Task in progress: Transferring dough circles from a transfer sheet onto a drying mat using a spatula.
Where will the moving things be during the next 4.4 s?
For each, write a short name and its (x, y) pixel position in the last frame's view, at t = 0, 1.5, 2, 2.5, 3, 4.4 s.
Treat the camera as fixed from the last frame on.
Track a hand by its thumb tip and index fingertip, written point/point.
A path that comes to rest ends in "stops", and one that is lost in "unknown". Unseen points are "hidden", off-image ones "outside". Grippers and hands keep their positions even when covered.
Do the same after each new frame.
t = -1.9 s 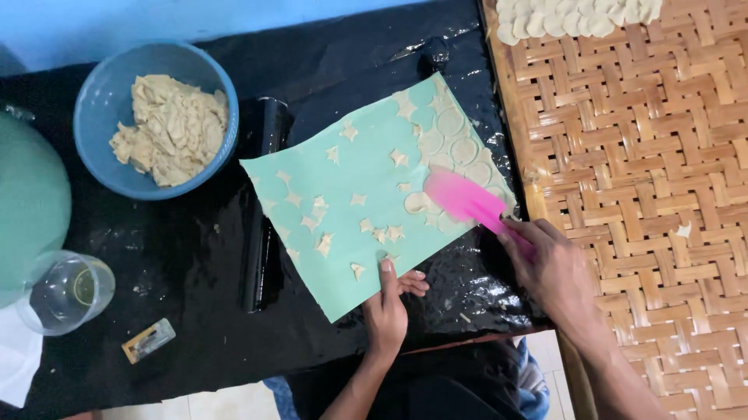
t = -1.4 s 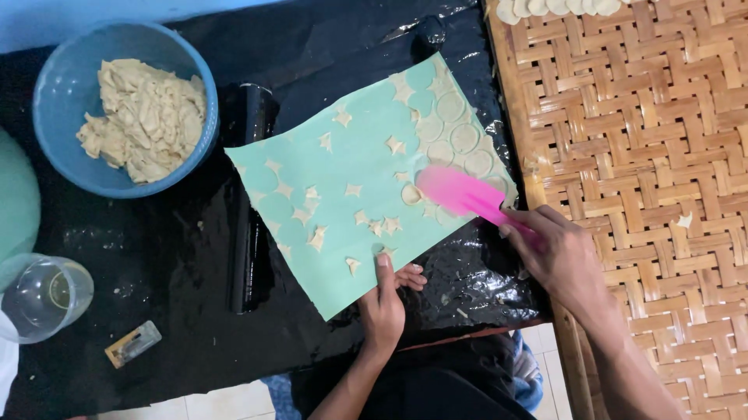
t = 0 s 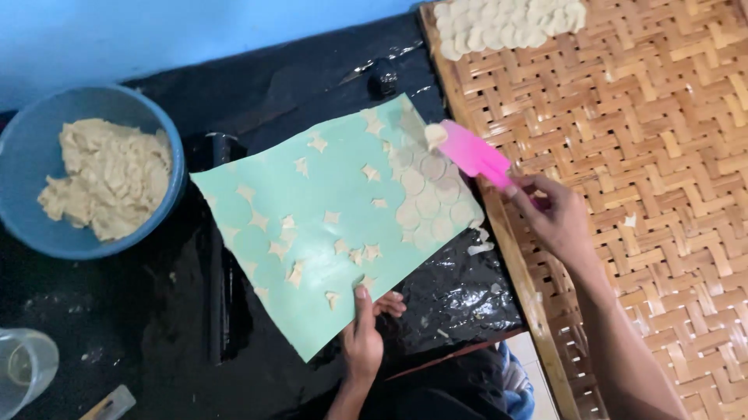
mint green transfer sheet: (333, 216) (363, 211) (367, 213) (353, 190) (339, 167) (346, 167)
pink spatula: (485, 160) (505, 97) (514, 85) (517, 94) (475, 162) (460, 168)
pale dough circle: (435, 135) (466, 64) (478, 61) stops
left hand: (358, 289)/(389, 293) (356, 277)/(376, 274) (354, 276)/(359, 263) (324, 261)/(325, 232) (347, 224)/(348, 226) (348, 229)/(355, 233)
right hand: (510, 192)/(514, 186) (521, 131)/(525, 117) (533, 130)/(532, 106) (537, 143)/(540, 116) (496, 204)/(498, 181) (486, 199)/(486, 182)

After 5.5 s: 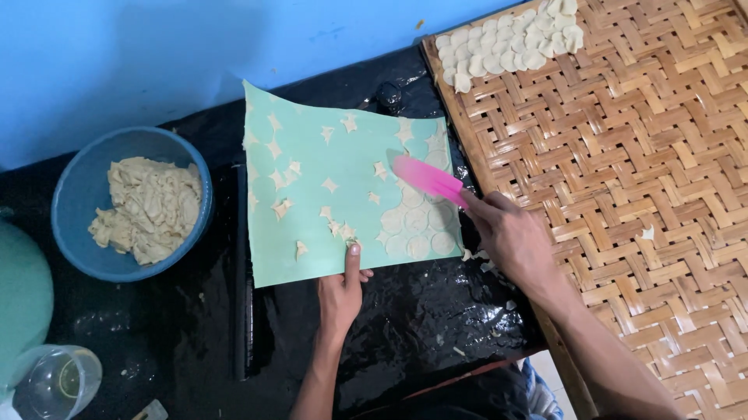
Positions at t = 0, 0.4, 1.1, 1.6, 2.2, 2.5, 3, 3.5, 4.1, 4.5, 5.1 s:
pink spatula: (439, 183) (469, 181) (456, 181) (505, 107) (515, 103) (487, 178) (481, 180) (472, 181) (511, 121) (515, 102) (522, 101)
pale dough circle: (411, 172) (411, 172) (409, 163) (465, 82) stops
pale dough circle: hidden hidden hidden (435, 165) (435, 165) (435, 165) (435, 165) (433, 164) (477, 97) (481, 78) (479, 78)
right hand: (471, 215)/(462, 192) (493, 208)/(492, 189) (484, 208)/(482, 195) (518, 139)/(525, 132) (524, 146)/(532, 129) (506, 213)/(511, 196) (499, 212)/(505, 198) (497, 207)/(501, 199) (528, 159)/(532, 147) (526, 133)/(531, 125) (536, 149)/(539, 124)

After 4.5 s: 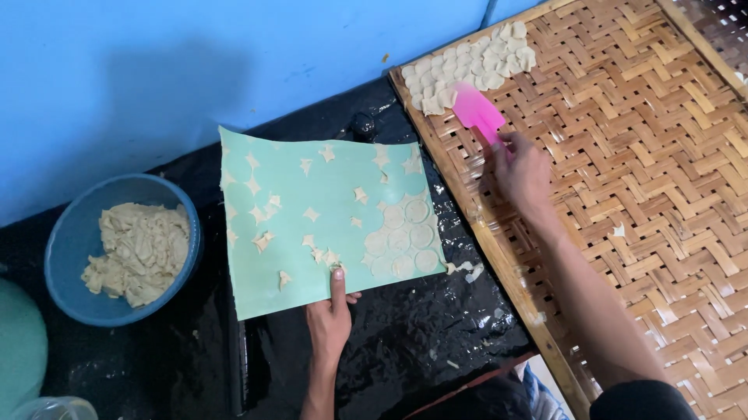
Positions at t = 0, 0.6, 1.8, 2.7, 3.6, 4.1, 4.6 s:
mint green transfer sheet: (331, 219) (328, 217) (315, 218) (317, 218) (322, 217) (318, 218) (313, 219)
pink spatula: (483, 117) (488, 116) (426, 217) (428, 213) (494, 114) (472, 158) (453, 215)
pale dough circle: (394, 216) (394, 216) (394, 216) (386, 204) (456, 98) stops
left hand: (341, 272)/(346, 272) (338, 271)/(346, 272) (323, 271)/(340, 271) (322, 272)/(337, 270) (328, 270)/(344, 272) (323, 272)/(340, 270) (322, 273)/(335, 267)
right hand: (496, 145)/(501, 137) (506, 159)/(506, 136) (458, 246)/(454, 226) (466, 243)/(457, 234) (508, 149)/(512, 133) (498, 195)/(497, 170) (479, 252)/(477, 230)

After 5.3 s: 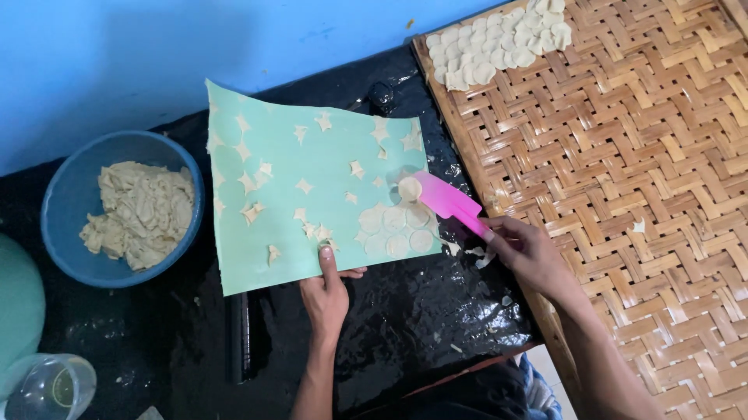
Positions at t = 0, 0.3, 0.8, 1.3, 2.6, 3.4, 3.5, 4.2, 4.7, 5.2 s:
mint green transfer sheet: (320, 189) (321, 191) (323, 190) (326, 187) (358, 174) (358, 174) stops
pink spatula: (453, 203) (470, 177) (528, 107) (538, 87) (511, 227) (497, 224) (500, 223) (521, 239) (530, 143) (558, 86)
pale dough circle: (409, 189) (433, 155) (495, 78) (501, 66) stops
pale dough circle: (417, 216) (417, 216) (417, 216) (417, 216) (417, 216) (458, 203) (458, 202) (479, 195) (491, 113) (520, 58)
left hand: (327, 248)/(343, 243) (327, 247)/(341, 243) (329, 245)/(342, 242) (332, 241)/(347, 241) (366, 239)/(381, 236) stops
right hand: (486, 238)/(480, 224) (503, 218)/(495, 207) (541, 148)/(547, 137) (543, 126)/(552, 110) (536, 277)/(538, 250) (529, 272)/(527, 247) (531, 270)/(528, 248) (560, 269)/(535, 255) (549, 188)/(546, 174) (562, 126)/(571, 111)

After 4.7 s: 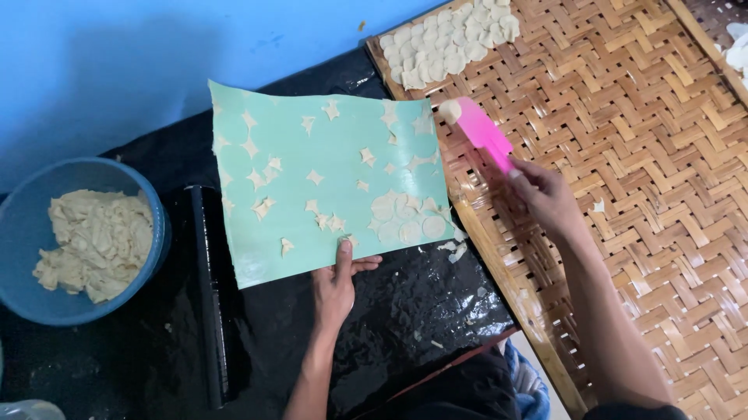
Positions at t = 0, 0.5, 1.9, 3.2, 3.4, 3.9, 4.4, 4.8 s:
mint green transfer sheet: (332, 180) (334, 181) (316, 157) (311, 153) (312, 153) (314, 153) (317, 153) (311, 156)
pink spatula: (489, 136) (508, 82) (484, 199) (470, 198) (467, 209) (517, 98) (516, 78) (460, 164)
pale dough circle: (450, 111) (470, 58) (472, 67) stops
pale dough circle: (434, 226) (434, 226) (434, 226) (428, 184) (426, 196) (483, 73) (485, 60) (485, 60)
left hand: (345, 242)/(360, 236) (344, 239)/(358, 235) (345, 219)/(357, 211) (343, 212)/(355, 202) stops
right hand: (511, 177)/(507, 164) (515, 118)/(522, 104) (509, 243)/(508, 217) (507, 230)/(496, 215) (509, 237)/(495, 228) (529, 135)/(533, 119) (529, 120)/(535, 94) (490, 208)/(489, 180)

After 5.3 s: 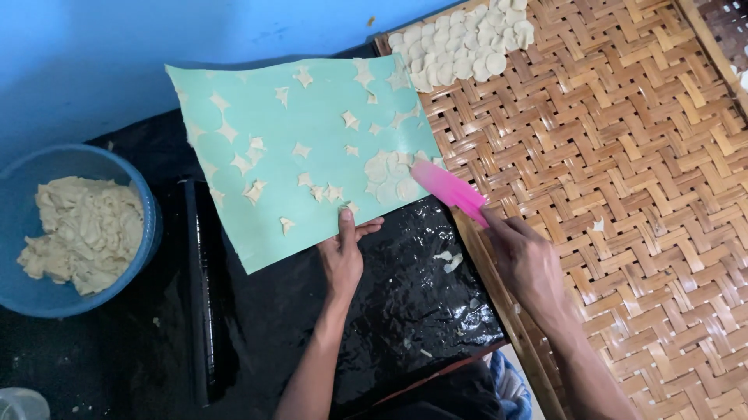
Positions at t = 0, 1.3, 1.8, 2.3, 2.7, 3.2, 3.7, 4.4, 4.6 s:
mint green transfer sheet: (310, 152) (320, 153) (324, 152) (326, 153) (320, 153) stops
pink spatula: (456, 192) (524, 124) (546, 83) (545, 79) (473, 181) (442, 197) (433, 181) (440, 172) (433, 181)
pale dough circle: (407, 189) (491, 91) (513, 54) stops
right hand: (494, 234)/(487, 209) (536, 170)/(535, 155) (548, 127)/(555, 107) (543, 153)/(567, 107) (495, 228)/(496, 202) (470, 239)/(467, 215) (460, 220)/(458, 197) (470, 212)/(470, 186) (459, 220)/(458, 198)

